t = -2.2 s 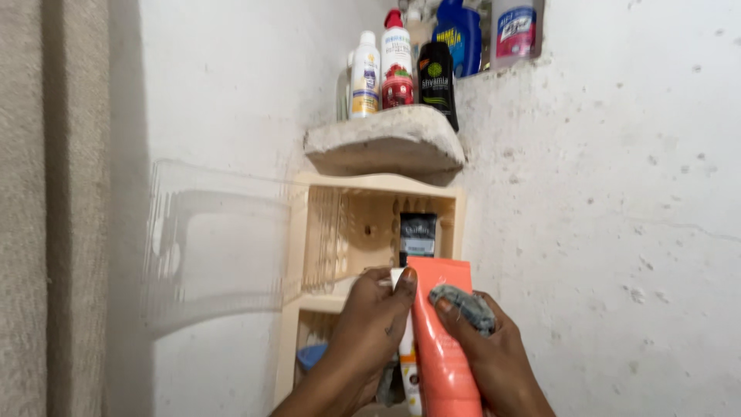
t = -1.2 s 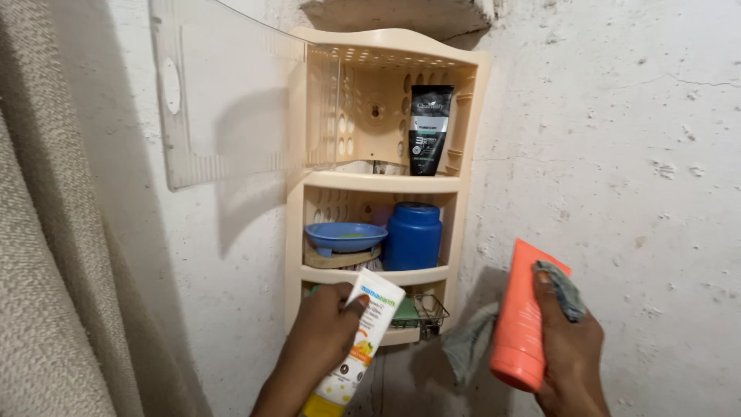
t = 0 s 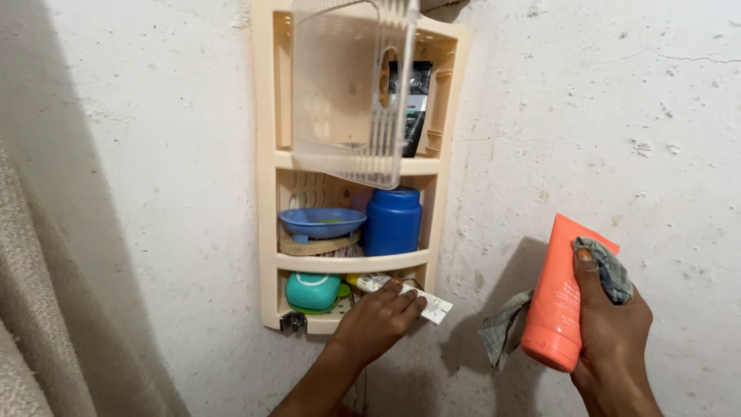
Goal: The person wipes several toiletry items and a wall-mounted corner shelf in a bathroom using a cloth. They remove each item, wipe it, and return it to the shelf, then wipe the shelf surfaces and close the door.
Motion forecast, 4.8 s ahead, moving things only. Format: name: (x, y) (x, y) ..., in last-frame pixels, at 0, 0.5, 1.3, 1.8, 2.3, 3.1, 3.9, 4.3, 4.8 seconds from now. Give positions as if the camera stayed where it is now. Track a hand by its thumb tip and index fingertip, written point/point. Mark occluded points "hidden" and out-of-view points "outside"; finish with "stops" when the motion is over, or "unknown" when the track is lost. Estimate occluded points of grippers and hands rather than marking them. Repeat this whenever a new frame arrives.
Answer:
coral Foxtale face wash tube: (564, 293) (534, 307) (394, 404) outside outside outside outside outside (375, 403)
grey checked cloth: (604, 272) (571, 284) (487, 406) outside outside outside (450, 402) outside (501, 408)
left hand: (404, 312)/(419, 297) (384, 317)/(403, 288) outside/(382, 408) outside outside outside outside outside (325, 405)/(332, 377)
right hand: (584, 252)/(577, 255) (547, 271)/(546, 271) (517, 387)/(484, 368) outside outside outside (450, 403)/(450, 390) (550, 407)/(529, 390) (530, 360)/(532, 350)

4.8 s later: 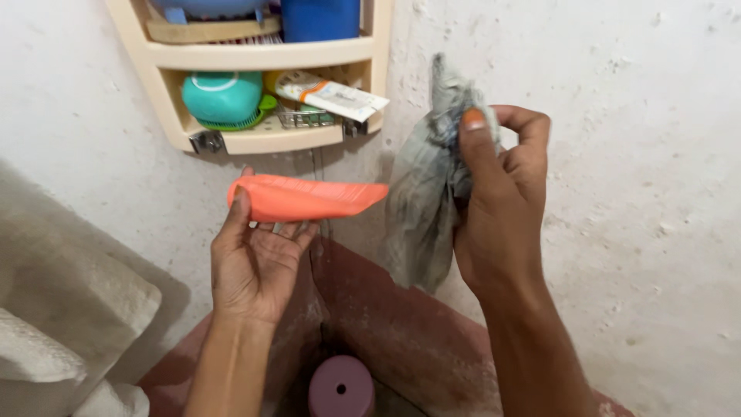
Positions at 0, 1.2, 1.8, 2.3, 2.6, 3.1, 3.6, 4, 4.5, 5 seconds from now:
coral Foxtale face wash tube: (303, 198) (263, 178) (319, 313) (240, 209) (233, 219) (230, 210) (256, 226) (277, 170) (315, 143) (310, 162)
grey checked cloth: (434, 180) (267, 213) (244, 209) (251, 256) (263, 275) (238, 257) (292, 230) (322, 169) (305, 59) (314, 78)
left hand: (236, 194)/(254, 174) (217, 175)/(265, 154) (223, 202)/(248, 155) (173, 197)/(227, 174) (153, 197)/(213, 169) (161, 197)/(230, 171) (177, 171)/(221, 144) (303, 135)/(300, 113) (310, 175)/(307, 126) (301, 185)/(327, 125)
right hand: (476, 116)/(483, 111) (269, 243)/(244, 176) (236, 225)/(215, 162) (241, 299)/(220, 233) (249, 318)/(238, 252) (257, 278)/(276, 209) (299, 241)/(294, 214) (329, 186)/(330, 159) (319, 62)/(307, 20) (344, 66)/(334, 95)

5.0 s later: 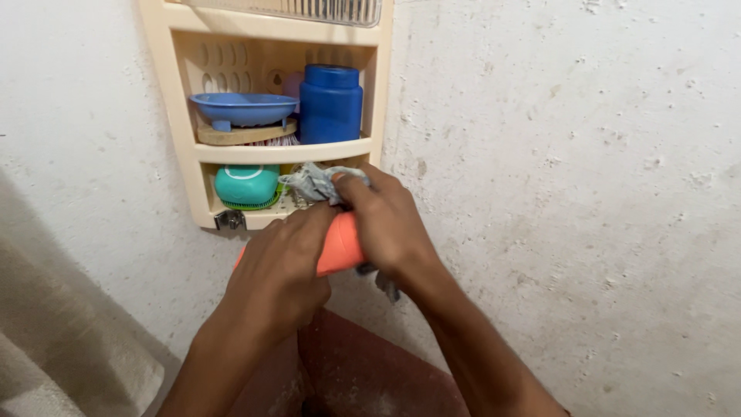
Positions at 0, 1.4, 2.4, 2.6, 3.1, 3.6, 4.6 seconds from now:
coral Foxtale face wash tube: (320, 247) (278, 243) (259, 242) (267, 231) (244, 272) (257, 266) (260, 267)
grey checked cloth: (324, 185) (335, 235) (324, 240) (303, 239) (302, 224) (333, 275) (238, 282)
left hand: (312, 264)/(334, 219) (291, 256)/(299, 200) (291, 236)/(294, 190) (288, 256)/(287, 198) (274, 278)/(283, 245) (276, 252)/(294, 215) (221, 231)/(271, 201)
right hand: (347, 179)/(337, 194) (346, 215)/(326, 188) (332, 233)/(335, 189) (318, 239)/(322, 190) (307, 210)/(310, 213) (332, 209)/(308, 226) (251, 267)/(254, 202)

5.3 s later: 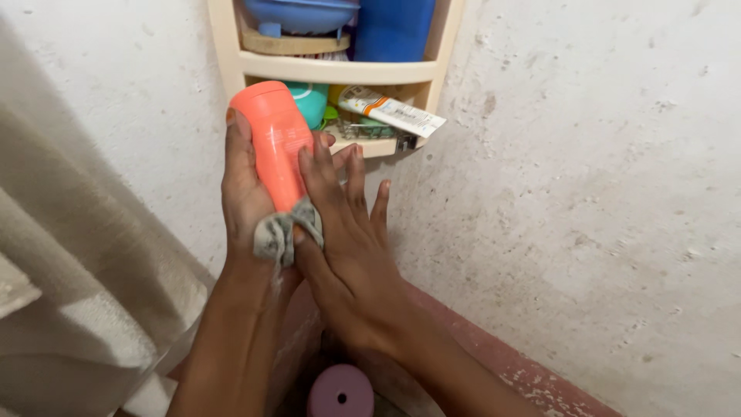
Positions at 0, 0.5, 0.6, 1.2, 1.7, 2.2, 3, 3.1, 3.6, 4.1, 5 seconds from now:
coral Foxtale face wash tube: (281, 168) (288, 195) (263, 177) (312, 182) (357, 173) (339, 153) (355, 152) (360, 152) (355, 126) (352, 125) (390, 61)
grey checked cloth: (287, 232) (270, 178) (267, 218) (390, 225) (345, 166) (373, 117) (330, 174) (301, 198) (295, 175) (360, 124) (410, 177)
left hand: (228, 121)/(290, 112) (236, 145)/(302, 120) (209, 135)/(272, 128) (261, 151)/(280, 161) (305, 175)/(338, 203) (280, 162)/(316, 187) (287, 167)/(322, 185) (285, 161)/(315, 191) (283, 132)/(318, 153) (291, 123)/(331, 143) (312, 45)/(353, 109)
right hand: (296, 232)/(311, 149) (287, 189)/(310, 119) (283, 231)/(302, 160) (392, 204)/(373, 165) (346, 196)/(338, 119) (387, 134)/(370, 116) (347, 201)/(340, 191) (326, 222)/(309, 195) (325, 199)/(314, 170) (380, 142)/(372, 107) (466, 74)/(431, 74)

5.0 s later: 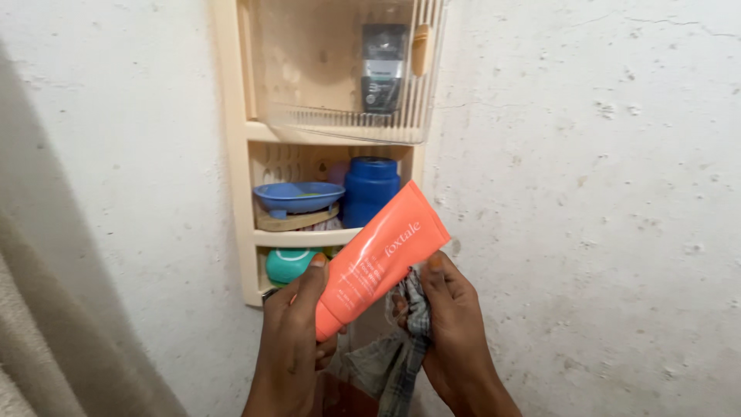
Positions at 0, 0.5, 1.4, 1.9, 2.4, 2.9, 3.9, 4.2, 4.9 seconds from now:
coral Foxtale face wash tube: (374, 261) (523, 151) outside outside (334, 28) (334, 54) (337, 69) (340, 74) (346, 75)
grey checked cloth: (399, 342) (521, 253) (557, 54) (485, 63) (380, 74) (389, 99) (396, 92) (426, 86) (465, 101)
clear plastic shelf door: (350, 64) (350, 64) (336, 48) outside outside outside stops
left hand: (318, 259)/(349, 295) (376, 167)/(340, 142) (463, 8)/outside outside outside outside (320, 45)/(342, 54) (352, 63)/(344, 61) (360, 100)/(335, 72)
right hand: (430, 260)/(405, 255) (570, 151)/(550, 149) outside outside outside/(355, 3) (345, 22)/(355, 27) (348, 34)/(359, 45) (364, 17)/(371, 31) (402, 36)/(427, 35)

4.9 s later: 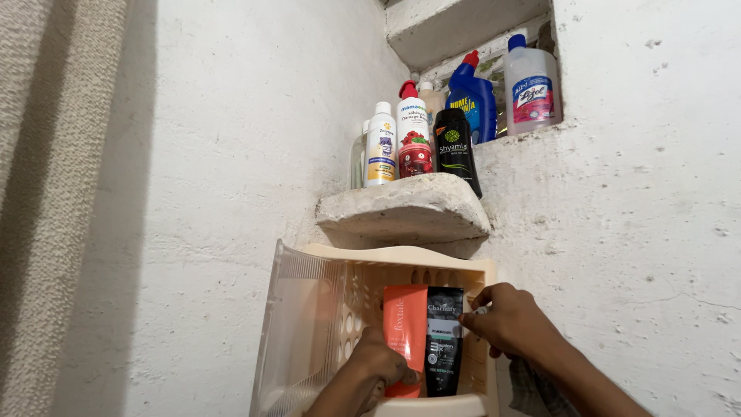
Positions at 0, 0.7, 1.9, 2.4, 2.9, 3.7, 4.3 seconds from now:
grey checked cloth: (535, 388) outside hidden outside outside outside outside
left hand: (419, 368)/(391, 331) (431, 416)/(387, 333) outside outside outside outside outside
right hand: (461, 320)/(481, 312) outside outside outside outside outside outside

